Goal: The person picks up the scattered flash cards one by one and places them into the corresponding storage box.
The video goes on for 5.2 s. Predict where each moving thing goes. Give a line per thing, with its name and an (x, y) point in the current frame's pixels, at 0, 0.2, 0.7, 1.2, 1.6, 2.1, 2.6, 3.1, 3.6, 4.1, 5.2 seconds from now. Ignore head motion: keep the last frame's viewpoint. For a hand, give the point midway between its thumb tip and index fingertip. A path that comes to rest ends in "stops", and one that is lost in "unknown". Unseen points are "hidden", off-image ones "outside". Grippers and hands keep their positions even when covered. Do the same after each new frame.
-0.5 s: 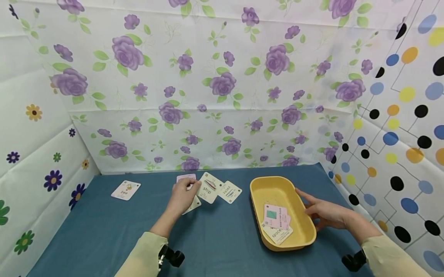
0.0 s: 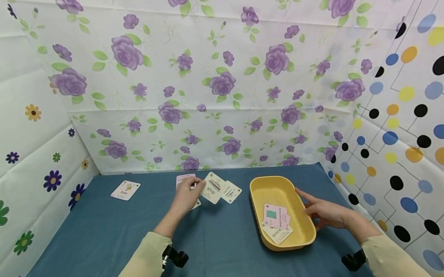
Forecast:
cream flash card with a ship picture: (213, 188) (216, 188) (222, 188) (230, 188) (238, 190) (243, 193) (250, 195) (259, 197) (266, 198) (270, 203) (279, 219)
left hand: (202, 182) (205, 181) (210, 182) (218, 182) (226, 183) (230, 185) (237, 187) (245, 188) (253, 188) (260, 192) (271, 207)

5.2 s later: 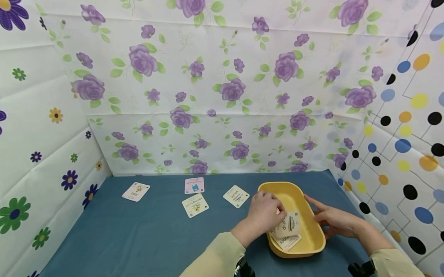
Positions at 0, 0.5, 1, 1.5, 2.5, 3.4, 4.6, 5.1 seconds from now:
left hand: (279, 212) (281, 214) (280, 207) (277, 197) (257, 192) (239, 191) (209, 191) (203, 191)

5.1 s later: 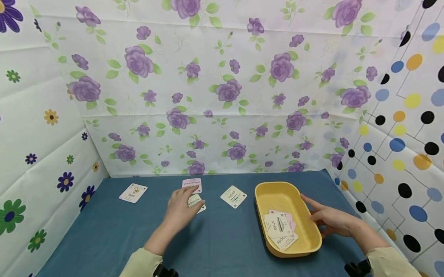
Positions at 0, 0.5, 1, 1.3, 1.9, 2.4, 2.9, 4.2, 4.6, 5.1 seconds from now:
left hand: (200, 192) (193, 193) (187, 194) (185, 195) (184, 201) (185, 204) (184, 204) (184, 204) (184, 203) (180, 198)

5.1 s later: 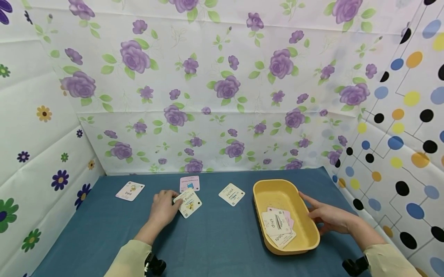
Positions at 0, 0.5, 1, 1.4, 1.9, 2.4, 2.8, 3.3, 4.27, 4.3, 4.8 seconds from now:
cream flash card with a yellow picture: (188, 203) (188, 204) (187, 202) (187, 201) (186, 200) (186, 200) (186, 198) (187, 198) (195, 196) stops
left hand: (178, 197) (178, 198) (177, 197) (177, 195) (176, 195) (175, 194) (175, 193) (176, 192) (183, 190) (184, 190) (187, 190)

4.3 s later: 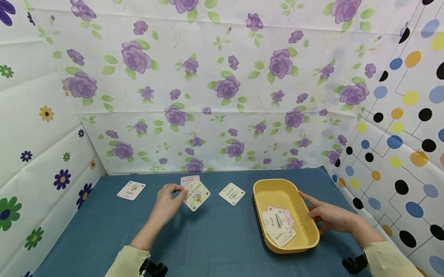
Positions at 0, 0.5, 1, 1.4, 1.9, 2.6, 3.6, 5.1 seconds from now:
cream flash card with a yellow picture: (196, 195) (199, 194) (204, 193) (208, 192) (213, 192) (222, 192) (240, 190) (259, 192)
left hand: (184, 190) (188, 189) (192, 188) (196, 188) (202, 188) (210, 187) (228, 185) (246, 185)

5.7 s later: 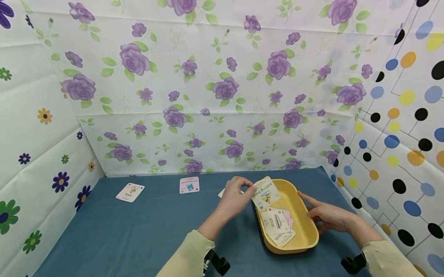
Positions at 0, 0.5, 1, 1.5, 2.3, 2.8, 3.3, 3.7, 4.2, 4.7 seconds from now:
cream flash card with a yellow picture: (265, 193) (271, 194) (276, 195) (281, 198) (280, 211) (281, 216) stops
left hand: (252, 186) (258, 186) (264, 188) (269, 190) (272, 200) (274, 206) (273, 208) (273, 208) (272, 206) (274, 199)

